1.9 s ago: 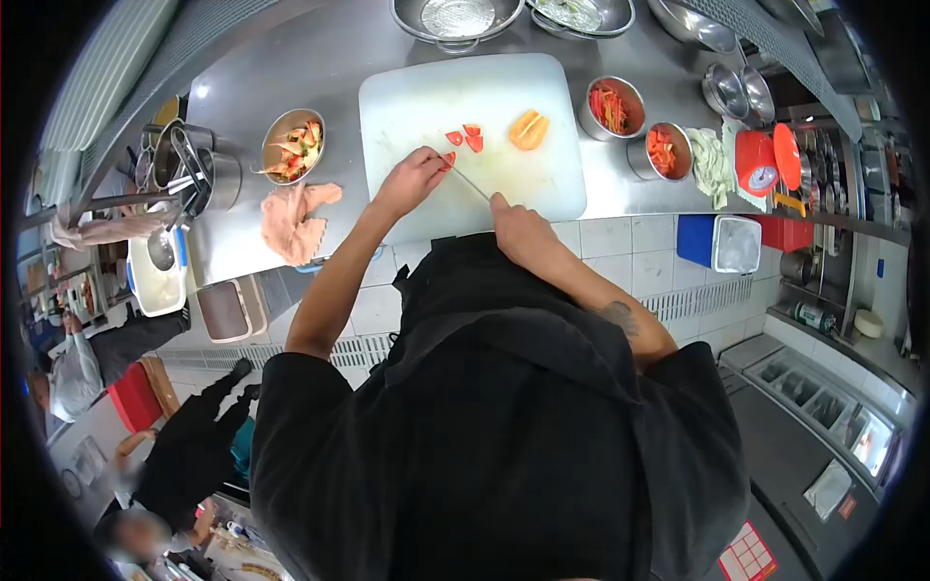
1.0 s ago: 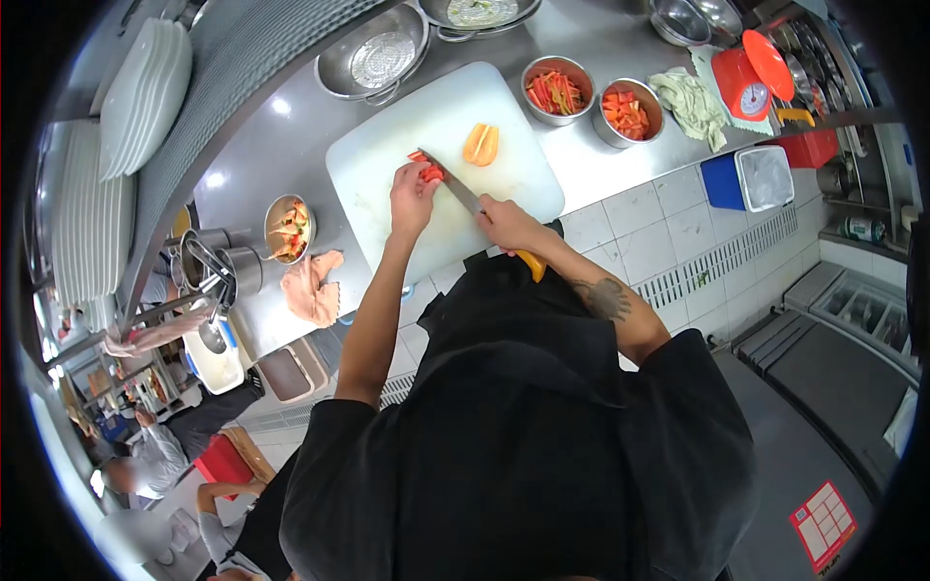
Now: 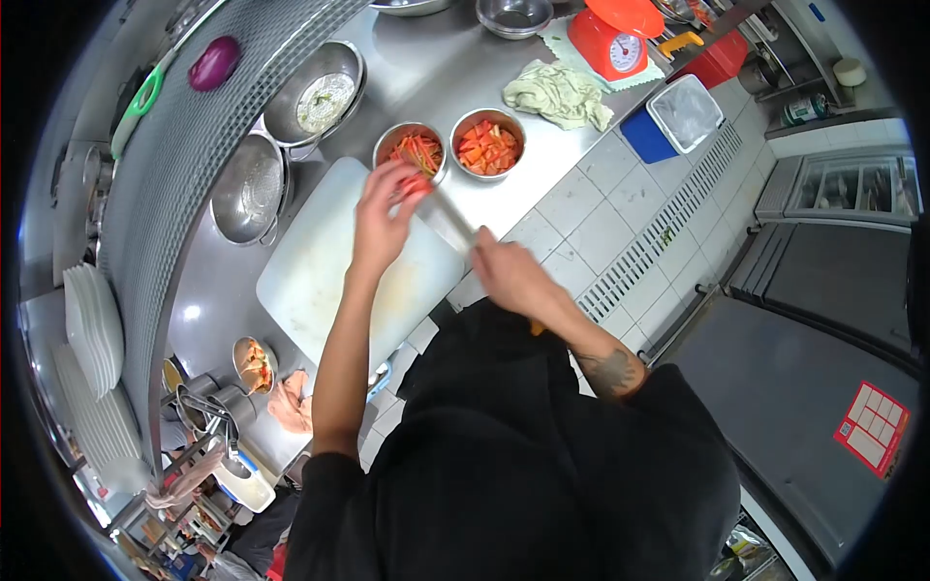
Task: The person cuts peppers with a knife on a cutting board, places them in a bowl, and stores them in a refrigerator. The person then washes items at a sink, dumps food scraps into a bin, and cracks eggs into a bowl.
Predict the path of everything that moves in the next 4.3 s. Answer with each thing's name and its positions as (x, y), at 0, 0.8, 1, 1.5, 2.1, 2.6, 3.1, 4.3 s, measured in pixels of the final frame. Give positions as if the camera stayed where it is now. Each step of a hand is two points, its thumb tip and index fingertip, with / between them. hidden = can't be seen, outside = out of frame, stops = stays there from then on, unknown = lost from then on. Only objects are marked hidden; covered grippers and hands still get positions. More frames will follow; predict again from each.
knife with yellow handle: (471, 240) (458, 226) (401, 256) (417, 266) (414, 294) (392, 287) (394, 291) (383, 304)
orange pepper: (370, 251) (374, 268) (376, 285) stops
left hand: (420, 193)/(415, 170) (362, 270)/(357, 270) (364, 309)/(353, 302) (366, 305)/(368, 286) (362, 303)/(370, 290) (365, 305)/(371, 293) (368, 310)/(372, 296) (372, 320)/(373, 306)
right hand: (478, 256)/(486, 248) (470, 243)/(480, 232) (423, 276)/(428, 261) (438, 283)/(440, 270) (441, 310)/(439, 300) (421, 304)/(419, 296) (423, 310)/(420, 301) (408, 319)/(403, 310)

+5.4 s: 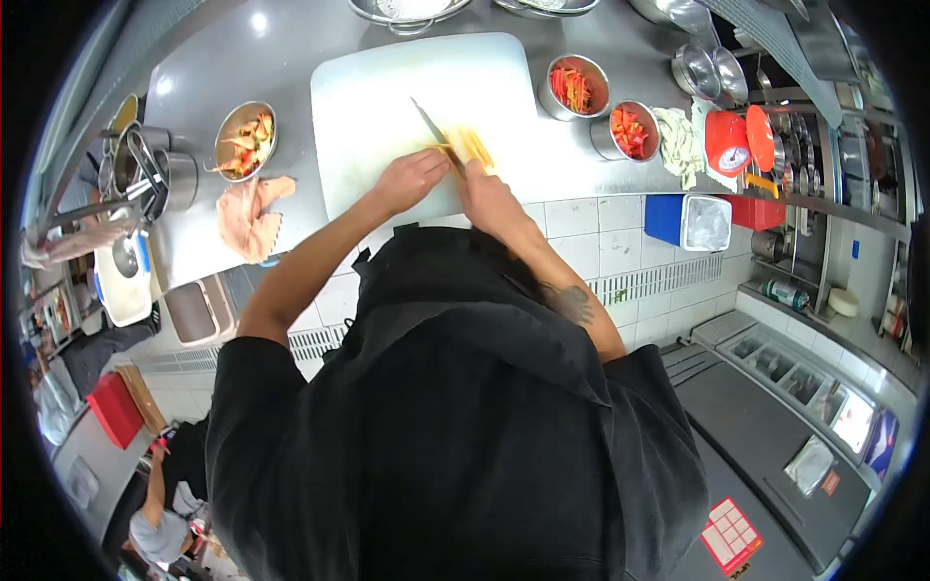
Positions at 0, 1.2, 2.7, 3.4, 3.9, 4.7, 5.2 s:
knife with yellow handle: (456, 161) (494, 198) (464, 191) (464, 182) stops
orange pepper: (466, 148) (463, 141) (578, 96) (578, 96) (589, 96) hidden hidden
steel bowl of pepper strips: (574, 87) (574, 87) (574, 87) (575, 96) (582, 89) (705, 269) hidden
steel bowl of red pepper chunks: (628, 132) (628, 132) (628, 132) (628, 132) (636, 164) (741, 294) (769, 236)
left hand: (436, 176)/(444, 166) (480, 152)/(459, 148) (544, 64)/(520, 65) (570, 71)/(560, 66) (571, 93)/(572, 95) (725, 281)/(722, 284) (779, 223)/(778, 225)
right hand: (470, 187)/(475, 179) (503, 203)/(506, 216) (488, 210)/(484, 197) (637, 193)/(657, 179) (622, 188)/(638, 189) (741, 320)/(746, 325) (781, 265)/(787, 262)

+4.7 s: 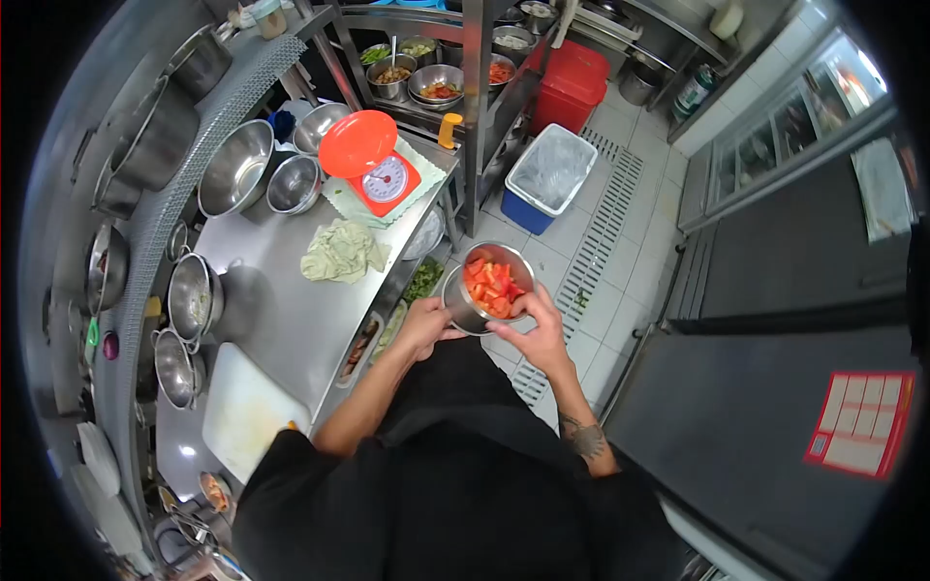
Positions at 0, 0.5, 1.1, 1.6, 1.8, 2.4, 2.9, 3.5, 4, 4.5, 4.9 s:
steel bowl of pepper strips: (459, 302) hidden hidden hidden hidden hidden hidden hidden hidden hidden (695, 33)
steel bowl of red pepper chunks: (494, 283) (484, 164) (521, 146) (625, 105) (630, 104) (645, 137) (633, 138) (643, 102) (685, 82) (703, 44) (683, 24)
left hand: (457, 305)/(462, 308) (440, 163)/(458, 154) (531, 139)/(497, 149) (633, 84)/(610, 94) (635, 86)/(614, 93) (475, 130)/(475, 134) (469, 127)/(474, 128) (634, 113)/(637, 112) (682, 72)/(684, 74) (701, 33)/(694, 36) (693, 18)/(690, 20)
right hand: (495, 327)/(518, 316) (505, 178)/(514, 157) (569, 122)/(546, 109) (641, 89)/(637, 88) (642, 87)/(634, 81) (657, 128)/(652, 127) (644, 133)/(642, 133) (667, 87)/(663, 86) (706, 78)/(706, 78) (716, 43)/(719, 45) (735, 29)/(735, 34)

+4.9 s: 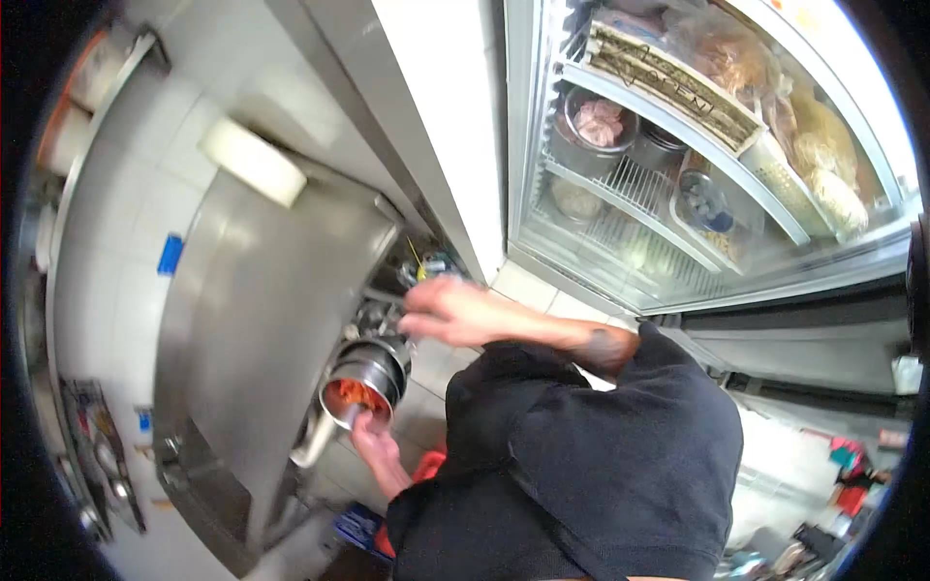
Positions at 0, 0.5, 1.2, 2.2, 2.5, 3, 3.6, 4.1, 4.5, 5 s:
steel bowl of pepper strips: (378, 363) (344, 342) (329, 360) (573, 359) (622, 331) (627, 331) (613, 331) (605, 332) (599, 332) (605, 324)
steel bowl of red pepper chunks: (360, 394) (315, 348) (301, 362) (539, 352) (593, 332) (600, 325) (581, 344) (575, 339) (574, 321) (577, 314)
glass refrigerator door: (697, 153) (695, 124) (700, 242) (709, 373) stops
left hand: (365, 412)/(358, 399) (307, 368)/(310, 356) (288, 379)/(290, 376) (511, 343)/(516, 340) (567, 323)/(569, 322) (596, 300)/(590, 296) (590, 327)/(577, 323) (570, 325)/(569, 319) (568, 309)/(576, 303) (572, 301)/(580, 300)
right hand: (411, 337)/(416, 316) (514, 57)/(494, 38) (398, 397)/(384, 396) (556, 383)/(586, 361) (609, 350)/(633, 334) (616, 355)/(616, 363) (581, 368)/(579, 367) (582, 365)/(582, 363) (572, 357)/(593, 350) (573, 346)/(591, 343)

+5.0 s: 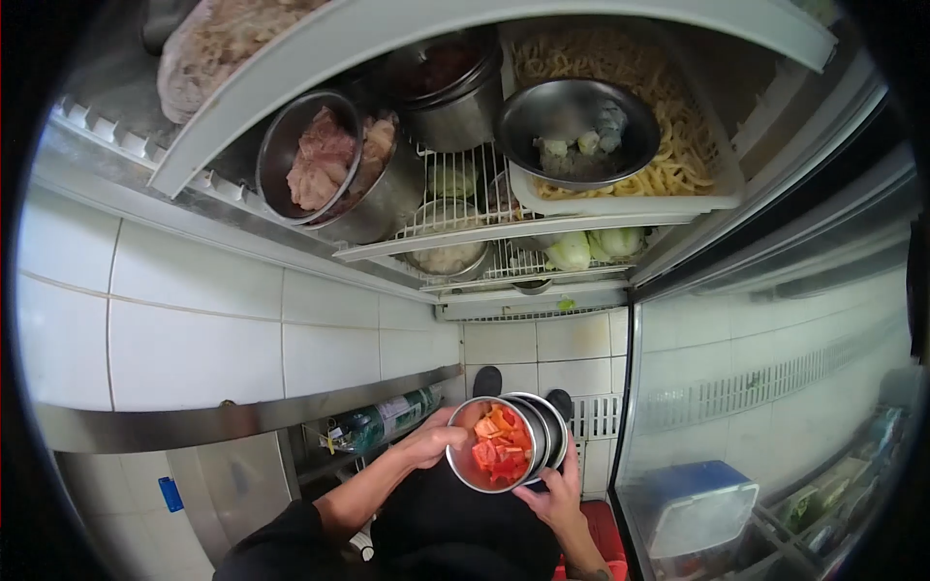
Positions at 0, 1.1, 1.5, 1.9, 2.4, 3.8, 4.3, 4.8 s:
steel bowl of pepper strips: (548, 434) outside outside outside (575, 580) (560, 565) outside (468, 407)
steel bowl of red pepper chunks: (493, 444) (600, 567) (644, 565) (646, 553) (607, 513) (581, 497) (581, 545) (471, 272)
stacked steel bowls of red meat and greens: (443, 80) hidden hidden hidden hidden hidden (411, 124) (303, 378)
left hand: (463, 443)/(492, 418) (437, 77)/(453, 88) (436, 65)/(451, 72) (432, 74)/(444, 76) (434, 83)/(441, 79) (417, 70)/(431, 69) (390, 186)/(394, 183) (293, 419)/(306, 400)
right hand: (510, 487)/(536, 471) outside outside outside (545, 580)/outside (534, 573)/outside outside (462, 432)/(537, 455)

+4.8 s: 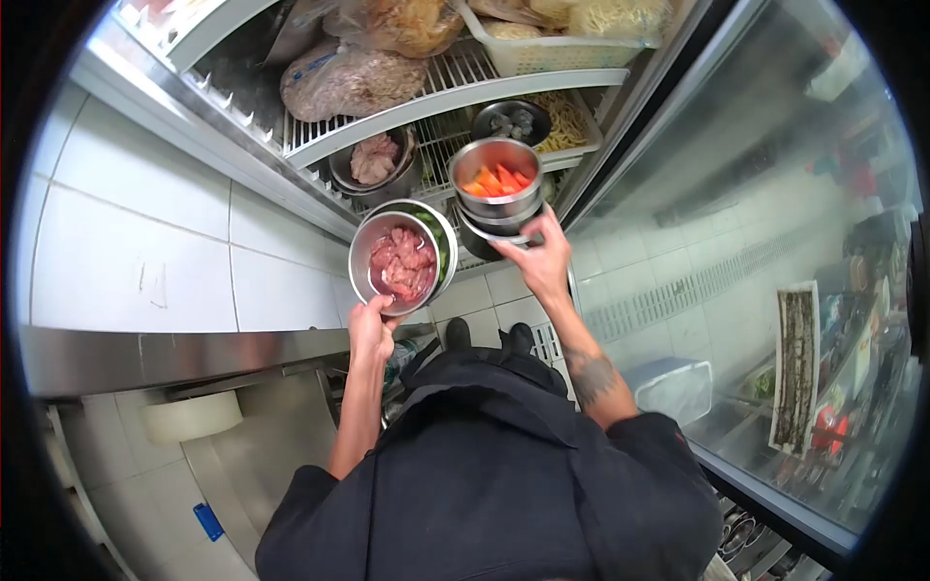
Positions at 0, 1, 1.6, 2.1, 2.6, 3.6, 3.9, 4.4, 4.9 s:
stacked steel bowls of red meat and greens: (403, 260) (389, 313) (378, 302) (439, 206) (402, 292) (431, 180) (437, 160) (435, 160) (418, 196)
shallow steel bowl of shrimp: (511, 123) (511, 123) (511, 123) (511, 123) (511, 123) (511, 123) (511, 123) (518, 126) (551, 120)
left hand: (388, 299)/(391, 289) (373, 345)/(375, 336) (366, 333)/(367, 317) (420, 240)/(424, 234) (388, 328)/(386, 321) (406, 209)/(408, 208) (416, 184)/(418, 181) (412, 180)/(413, 178) (399, 228)/(399, 224)
right hand: (501, 241)/(532, 240) (451, 102)/(444, 94) (520, 290)/(519, 291) (554, 278)/(552, 278) (434, 179)/(427, 182) (548, 207)/(538, 206) (556, 204)/(548, 205) (545, 134)/(540, 137) (573, 138)/(572, 145)

